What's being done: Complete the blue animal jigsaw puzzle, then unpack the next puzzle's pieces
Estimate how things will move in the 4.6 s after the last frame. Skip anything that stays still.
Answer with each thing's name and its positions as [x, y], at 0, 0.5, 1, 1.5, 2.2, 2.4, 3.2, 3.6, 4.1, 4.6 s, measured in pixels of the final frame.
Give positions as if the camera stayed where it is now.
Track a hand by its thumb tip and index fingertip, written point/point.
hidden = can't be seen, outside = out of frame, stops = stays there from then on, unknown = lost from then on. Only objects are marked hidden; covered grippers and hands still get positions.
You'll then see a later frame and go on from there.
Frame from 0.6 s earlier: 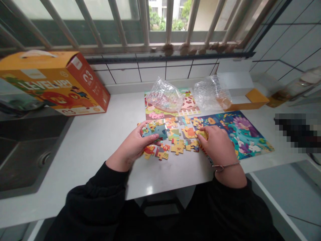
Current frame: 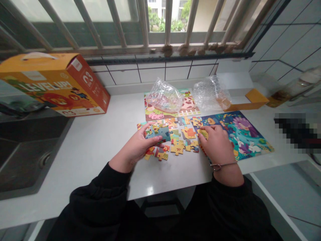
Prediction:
stack of puzzle pieces: [157, 132] [165, 135] [161, 135] [160, 137] [170, 175] [171, 175] [164, 174] [152, 175] [149, 181] [137, 176]
light blue puzzle piece: [161, 133] [171, 136] [171, 138] [217, 138] [216, 160] [219, 163] stops
blue and yellow puzzle piece: hidden hidden hidden [163, 137] [174, 174] [181, 178] [197, 168] stops
green and red puzzle piece: hidden hidden hidden hidden hidden hidden [172, 174] [181, 168] stops
green corner puzzle piece: hidden hidden hidden hidden hidden hidden hidden [157, 170] [158, 176] [164, 169]
left hand: [164, 138]/[159, 125] [168, 139]/[167, 127] [168, 142]/[166, 127] [162, 136]/[161, 124] [172, 176]/[164, 153] [180, 180]/[172, 160] [171, 176]/[160, 159] [160, 176]/[152, 162] [157, 182]/[153, 168] [142, 176]/[136, 164]
right hand: [201, 132]/[201, 129] [176, 135]/[183, 139] [172, 137]/[176, 138] [216, 137]/[219, 137] [213, 161]/[216, 157] [182, 177]/[187, 175] [197, 165]/[201, 162] [181, 167]/[184, 160] [160, 180]/[165, 179] [167, 171]/[169, 167]

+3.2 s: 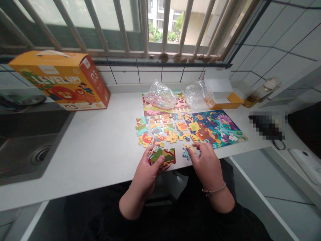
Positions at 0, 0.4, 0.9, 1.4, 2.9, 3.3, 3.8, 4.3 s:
stack of puzzle pieces: [161, 156] [151, 158] [149, 160] [138, 158] hidden hidden hidden hidden
green and red puzzle piece: [168, 156] [175, 153] stops
green corner puzzle piece: hidden [154, 158] [155, 162] [160, 157] stops
blue and green puzzle piece: hidden hidden hidden [141, 157] [208, 114] [216, 117] [215, 115] [214, 115]
small olive green puzzle piece: hidden hidden hidden hidden [117, 113] [103, 116] [100, 118] [100, 118]
cream, pink and teal puzzle piece: hidden hidden hidden hidden [129, 121] [128, 122] [126, 121] [120, 119]
left hand: [167, 155]/[157, 146] [158, 156]/[150, 149] [156, 159]/[151, 152] [143, 156]/[137, 150] [123, 115]/[121, 115] [112, 119]/[102, 116] [124, 122]/[123, 114] [122, 122]/[125, 116]
right hand: [188, 148]/[191, 147] [175, 152]/[177, 147] [158, 161]/[162, 160] [163, 154]/[165, 152] [211, 114]/[212, 116] [216, 117]/[220, 115] stops

